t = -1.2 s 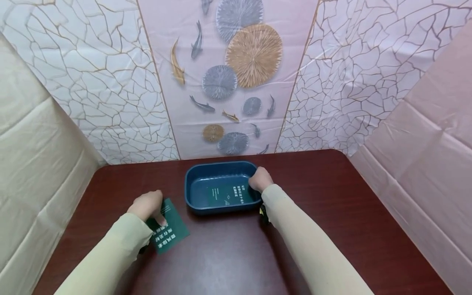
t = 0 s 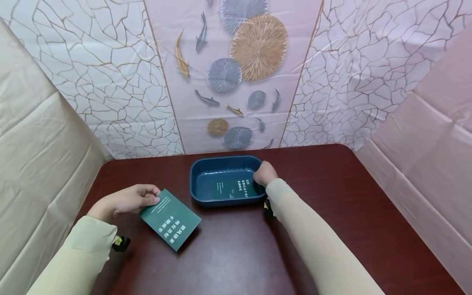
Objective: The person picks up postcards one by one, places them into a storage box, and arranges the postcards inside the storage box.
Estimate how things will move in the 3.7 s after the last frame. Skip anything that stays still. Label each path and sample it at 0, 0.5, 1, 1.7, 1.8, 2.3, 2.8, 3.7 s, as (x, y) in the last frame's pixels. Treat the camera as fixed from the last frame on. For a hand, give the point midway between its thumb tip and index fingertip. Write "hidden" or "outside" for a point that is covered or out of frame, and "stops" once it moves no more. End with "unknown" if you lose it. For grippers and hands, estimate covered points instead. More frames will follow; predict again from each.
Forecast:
green postcard with white text: (170, 219) (176, 202) (186, 186) (202, 179) (206, 179) (219, 186) (231, 189) hidden
left hand: (167, 199) (169, 186) (175, 176) (190, 167) (194, 167) (209, 173) (220, 179) unknown

